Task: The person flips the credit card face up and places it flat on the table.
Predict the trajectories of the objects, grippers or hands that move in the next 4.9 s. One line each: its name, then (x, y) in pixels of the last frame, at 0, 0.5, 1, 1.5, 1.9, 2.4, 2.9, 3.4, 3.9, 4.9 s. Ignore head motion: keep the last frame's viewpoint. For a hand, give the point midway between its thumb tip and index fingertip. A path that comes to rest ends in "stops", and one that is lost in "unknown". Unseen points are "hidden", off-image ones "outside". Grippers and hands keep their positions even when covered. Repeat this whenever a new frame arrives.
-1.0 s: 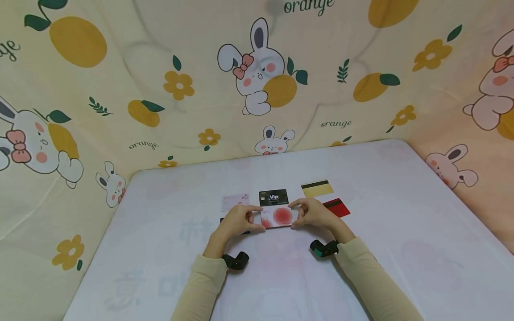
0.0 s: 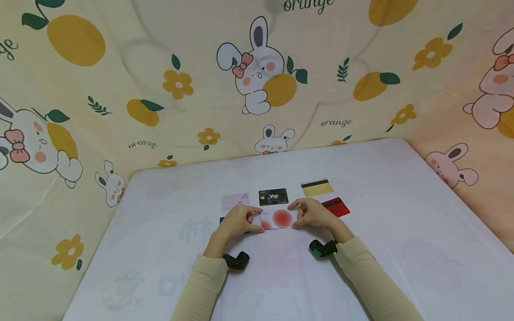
left hand: (269, 221) (268, 221) (269, 221) (282, 210) (290, 203) (299, 196) (306, 192) (309, 190) stops
right hand: (295, 218) (295, 218) (294, 218) (300, 209) (310, 199) (325, 189) (333, 185) stops

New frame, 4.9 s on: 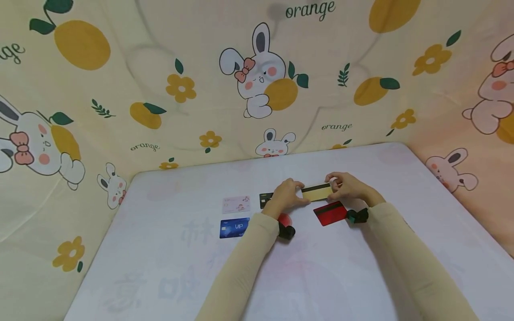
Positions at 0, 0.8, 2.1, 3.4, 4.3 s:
gold card: (317, 192) (314, 191) (312, 190) (316, 185) (320, 180)
left hand: (312, 194) (308, 195) (321, 188) (325, 183) (329, 176)

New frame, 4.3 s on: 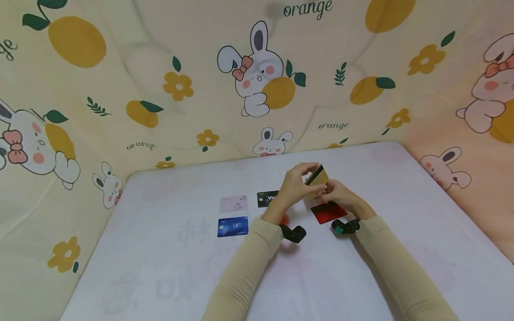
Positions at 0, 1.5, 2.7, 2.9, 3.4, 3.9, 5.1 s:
gold card: (317, 178) (316, 181) (315, 183) (315, 183) (315, 184) (314, 186) (315, 189)
left hand: (326, 175) (325, 174) (319, 178) (318, 178) (314, 181) (311, 183) (308, 190)
right hand: (320, 194) (318, 192) (322, 191) (323, 191) (325, 190) (327, 190) (331, 188)

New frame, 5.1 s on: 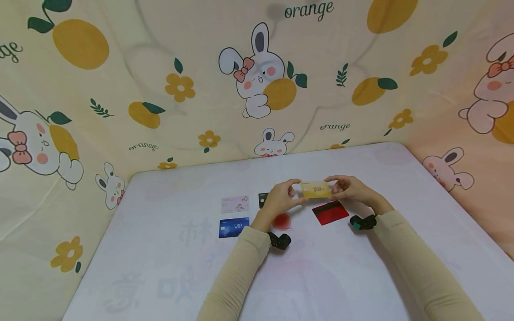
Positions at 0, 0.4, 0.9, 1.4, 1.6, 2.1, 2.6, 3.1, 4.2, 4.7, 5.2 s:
left hand: (309, 191) (308, 193) (306, 195) (306, 195) (305, 195) (305, 196) (305, 196) (305, 196) (312, 202) (317, 209) (324, 214)
right hand: (332, 189) (333, 190) (330, 191) (330, 191) (329, 191) (329, 193) (329, 192) (328, 193) (334, 195) (342, 202) (345, 207)

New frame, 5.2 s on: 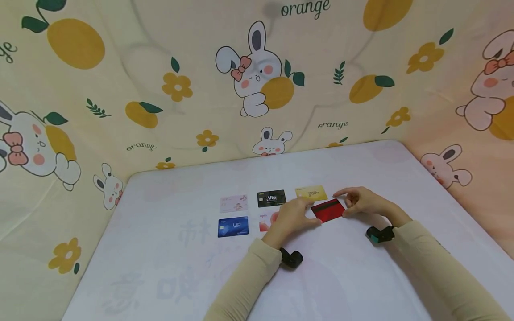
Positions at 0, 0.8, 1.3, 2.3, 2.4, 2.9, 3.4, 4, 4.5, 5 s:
red card: (328, 210) (329, 211) (329, 210) (328, 206) (327, 207) (326, 207) (327, 205) (325, 202) (324, 201) (321, 199)
left hand: (322, 213) (322, 216) (323, 214) (322, 208) (321, 208) (319, 210) (319, 211) (319, 211) (320, 206) (326, 200)
right hand: (343, 206) (343, 208) (343, 208) (344, 206) (343, 206) (344, 205) (344, 202) (342, 196) (340, 196) (338, 197)

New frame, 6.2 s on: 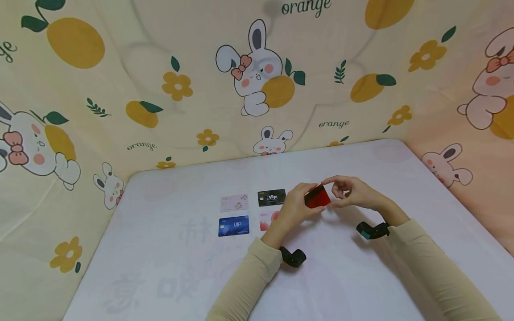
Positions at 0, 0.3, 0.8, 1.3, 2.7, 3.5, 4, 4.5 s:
right hand: (331, 196) (332, 195) (330, 198) (328, 200) (324, 206) (326, 204) (330, 203) (335, 203)

